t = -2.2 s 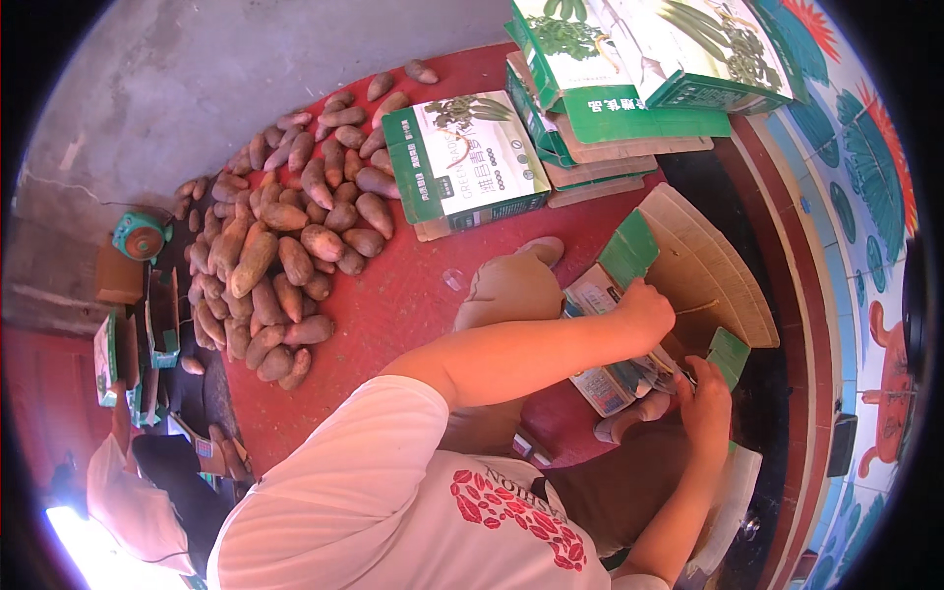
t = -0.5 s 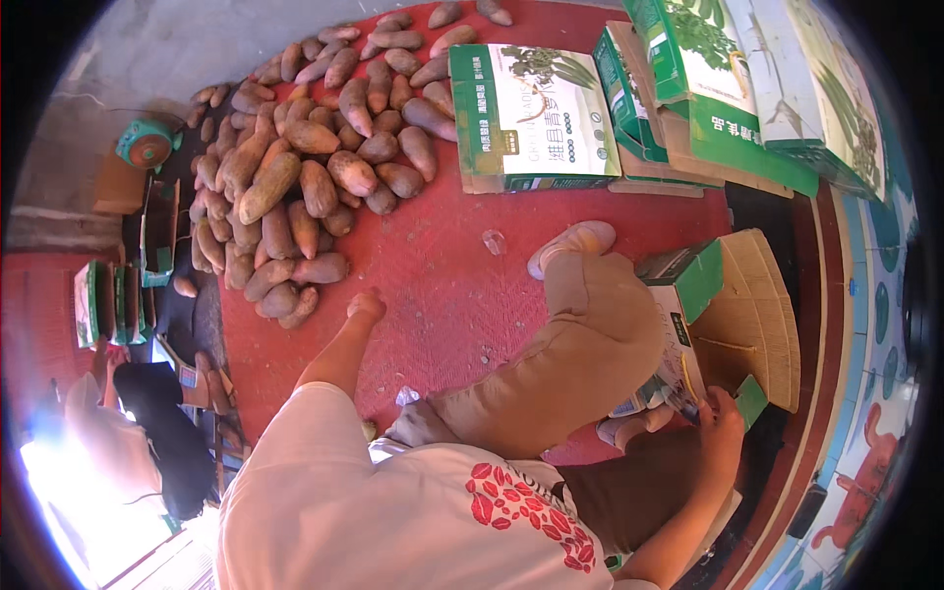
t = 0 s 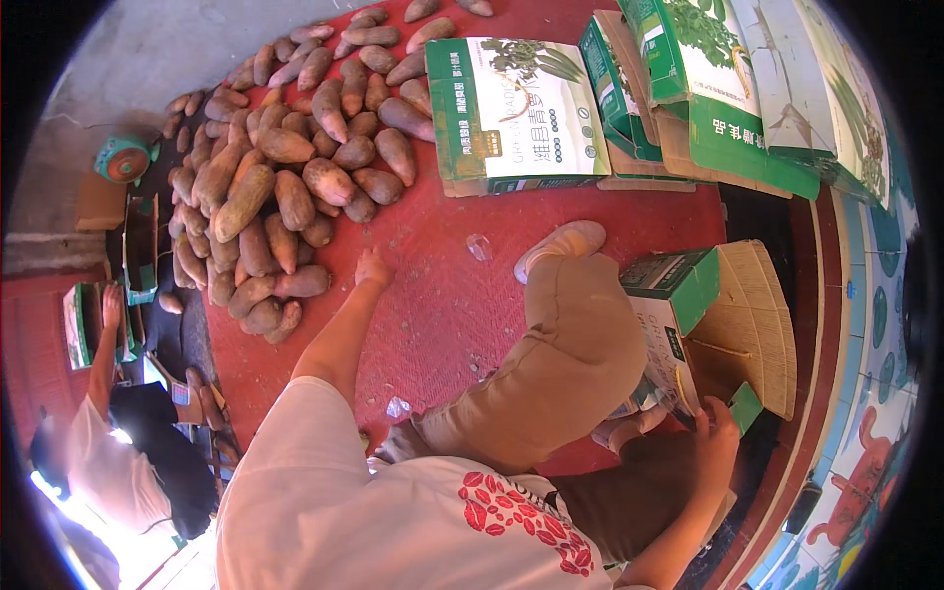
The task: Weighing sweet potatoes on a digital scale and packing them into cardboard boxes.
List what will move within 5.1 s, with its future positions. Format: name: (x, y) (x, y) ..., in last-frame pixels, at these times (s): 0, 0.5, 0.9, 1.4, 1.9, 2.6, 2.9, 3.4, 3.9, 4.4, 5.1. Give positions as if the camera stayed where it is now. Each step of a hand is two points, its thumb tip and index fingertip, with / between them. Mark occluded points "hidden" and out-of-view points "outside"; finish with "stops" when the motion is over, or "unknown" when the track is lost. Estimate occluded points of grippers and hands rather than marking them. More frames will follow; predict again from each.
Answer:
large brown sweet potato: (379, 186) (379, 186) (388, 179) (395, 190) (455, 266) (657, 218) (772, 363) (725, 367) (704, 351) hidden hidden
left hand: (393, 268)/(383, 247) (387, 202)/(393, 182) (383, 196)/(392, 181) (397, 217)/(406, 196) (442, 287)/(436, 247) (595, 193)/(584, 127) (727, 328)/(747, 270) (680, 354)/(706, 310) (660, 340)/(684, 306) (658, 323)/(664, 308) (709, 315)/(715, 295)
right hand: (706, 412)/(714, 400) (735, 414)/(736, 409) (737, 416)/(737, 412) (734, 411)/(738, 407) (702, 404)/(712, 399) (686, 398)/(688, 390) (681, 388)/(680, 380) (679, 378)/(677, 372) (668, 373)/(667, 369) (676, 378)/(673, 374) (687, 383)/(686, 380)

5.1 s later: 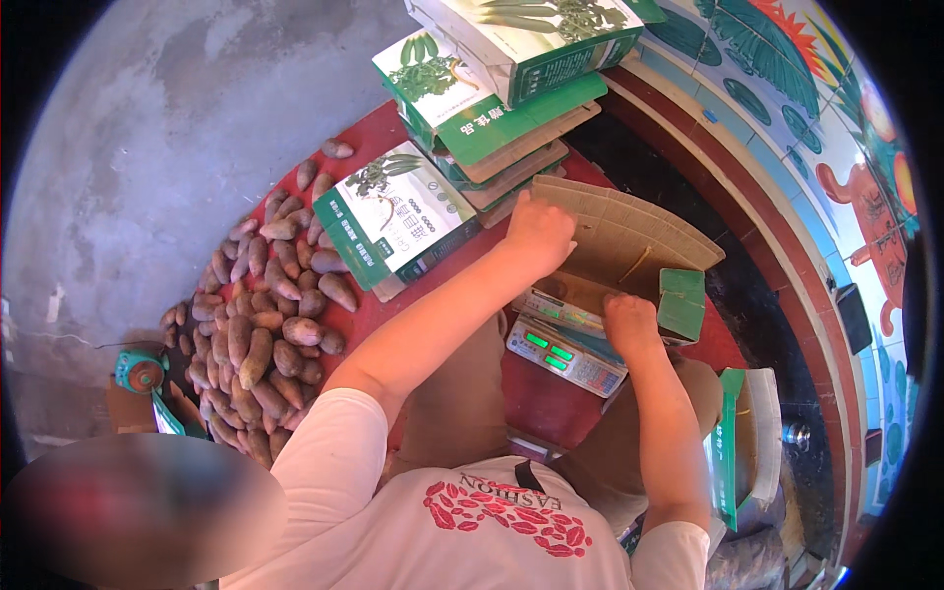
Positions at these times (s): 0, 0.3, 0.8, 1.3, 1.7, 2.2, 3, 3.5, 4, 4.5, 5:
left hand: (568, 250)/(562, 233) (548, 229)/(540, 216) (450, 282)/(447, 282) (440, 361)/(433, 358) (440, 369)/(435, 368) (424, 382)/(417, 382) (426, 386)/(419, 386) (423, 390)/(415, 393) (421, 393)/(418, 396) (402, 404)/(398, 403) (413, 468)/(405, 458)
right hand: (617, 313)/(617, 313) (609, 320)/(617, 312) (612, 327)/(622, 315) (612, 329)/(623, 319) (614, 322)/(623, 310) (616, 315)/(625, 303) (628, 317)/(634, 304) (624, 317)/(629, 301) (625, 319)/(630, 304) (635, 310)/(639, 296) (653, 288)/(656, 283)

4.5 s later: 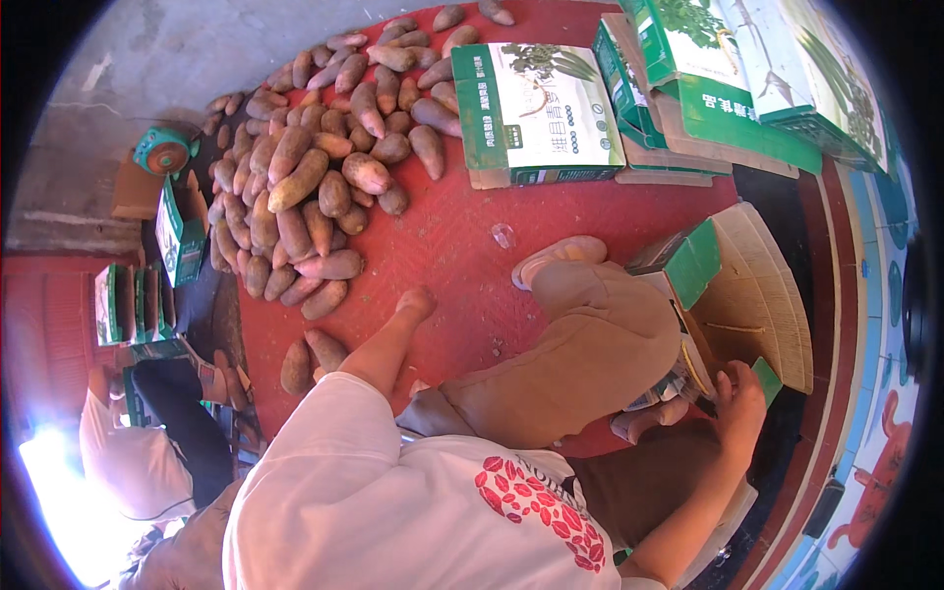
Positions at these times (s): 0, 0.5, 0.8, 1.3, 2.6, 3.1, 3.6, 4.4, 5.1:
reddish-brown sweet potato: hidden hidden (401, 358) (417, 350) (700, 335) (688, 310) stops
left hand: (434, 300)/(429, 296) (404, 365)/(401, 350) (414, 355)/(399, 346) (426, 328)/(415, 318) (712, 333)/(723, 303) (694, 317)/(700, 284) (690, 300)/(695, 288) (528, 217)/(529, 215) (463, 278)/(458, 279)
right hand: (727, 378)/(737, 368) (749, 370)/(752, 366) (756, 379)/(759, 377) (758, 380)/(761, 379) (689, 387)/(704, 379) (695, 376)/(697, 370) (691, 367)/(692, 359) stops

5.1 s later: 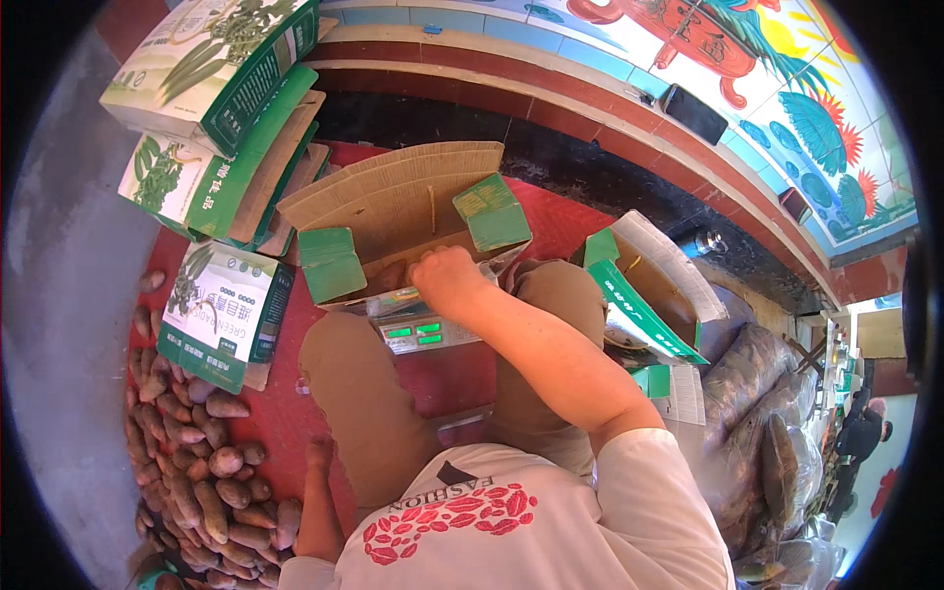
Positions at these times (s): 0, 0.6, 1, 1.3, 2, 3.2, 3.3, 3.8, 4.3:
open green and white cardboard box: (670, 395) (670, 395) (670, 395) (670, 395) (670, 395) (670, 395) (670, 395) (670, 395) (632, 440)
left hand: (331, 434)/(332, 438) (337, 445)/(335, 443) (360, 449)/(352, 445) (368, 455)/(362, 453) (288, 409)/(288, 403) (235, 353)/(230, 337) (235, 354)/(231, 339) (230, 350)/(225, 333) (220, 338)/(218, 317)
right hand: (431, 287)/(429, 280) (433, 288)/(431, 281) (439, 291)/(438, 278) (443, 294)/(443, 276) (585, 242)/(588, 232) (656, 385)/(648, 359) (657, 385)/(649, 360) (672, 376)/(684, 357) (686, 440)/(693, 438)

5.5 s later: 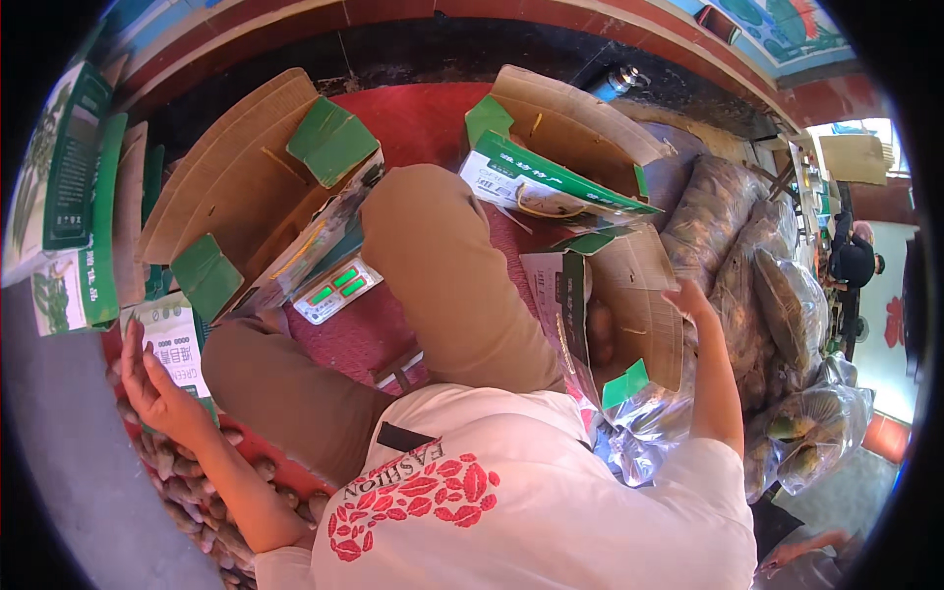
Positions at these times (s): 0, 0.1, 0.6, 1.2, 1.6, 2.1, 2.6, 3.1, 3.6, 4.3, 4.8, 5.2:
left hand: (146, 358)/(133, 332) (161, 349)/(145, 323) (181, 360)/(164, 337) (179, 375)/(161, 350) (179, 372)/(162, 353) (181, 362)/(164, 343) (183, 356)/(168, 337) unknown
right hand: (664, 293)/(674, 285) (654, 245)/(659, 231) (542, 253)/(547, 240) (518, 260)/(521, 247) (519, 259)/(522, 246) (562, 288)/(560, 275) (566, 293)/(566, 274) (568, 297)/(569, 267) (555, 284)/(561, 262) (577, 179)/(572, 173) (401, 360)/(400, 351) (415, 404)/(422, 395)

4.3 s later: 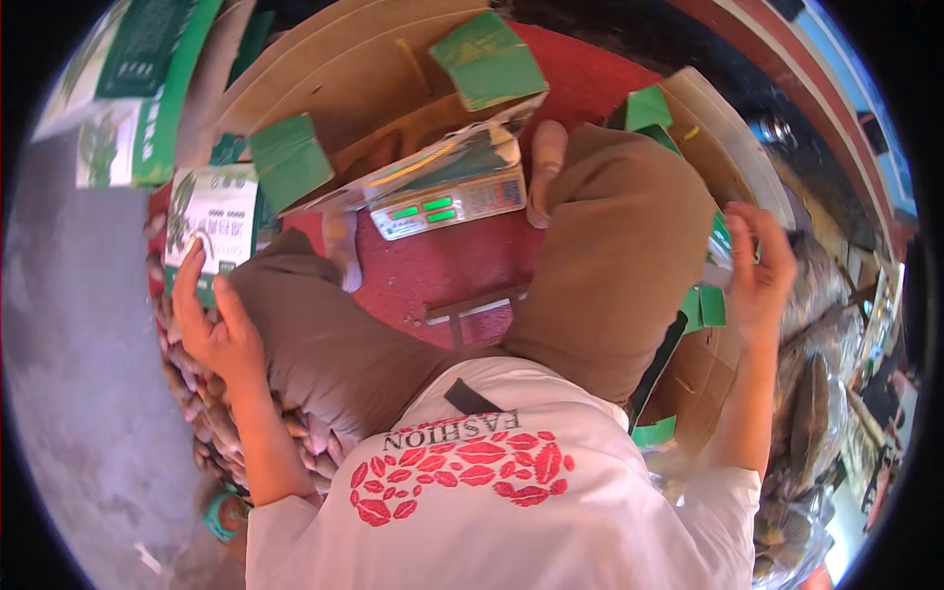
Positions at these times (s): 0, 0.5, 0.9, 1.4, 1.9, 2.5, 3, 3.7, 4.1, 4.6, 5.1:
open green and white cardboard box: (679, 369) (679, 369) (679, 369) (679, 369) (679, 369) (664, 357) (656, 343) (650, 365) (642, 370) (643, 356) (652, 363)
left hand: (218, 277)/(201, 250) (207, 318)/(188, 301) (206, 348)/(190, 333) (215, 318)/(199, 299) (231, 285)/(219, 258) (248, 244)/(247, 212) (246, 239)/(243, 208) (263, 228)/(269, 196) (262, 212)/(266, 182) (268, 217)/(268, 185) unknown
right hand: (736, 223)/(733, 214) (469, 310)/(469, 300) (462, 356)/(470, 347) (452, 330)/(457, 317) (771, 291)/(772, 282) (718, 398)/(720, 399) (696, 395)/(697, 397) (683, 426)/(691, 433) (687, 438)/(686, 441) (695, 285)/(712, 278) (633, 309)/(659, 284)

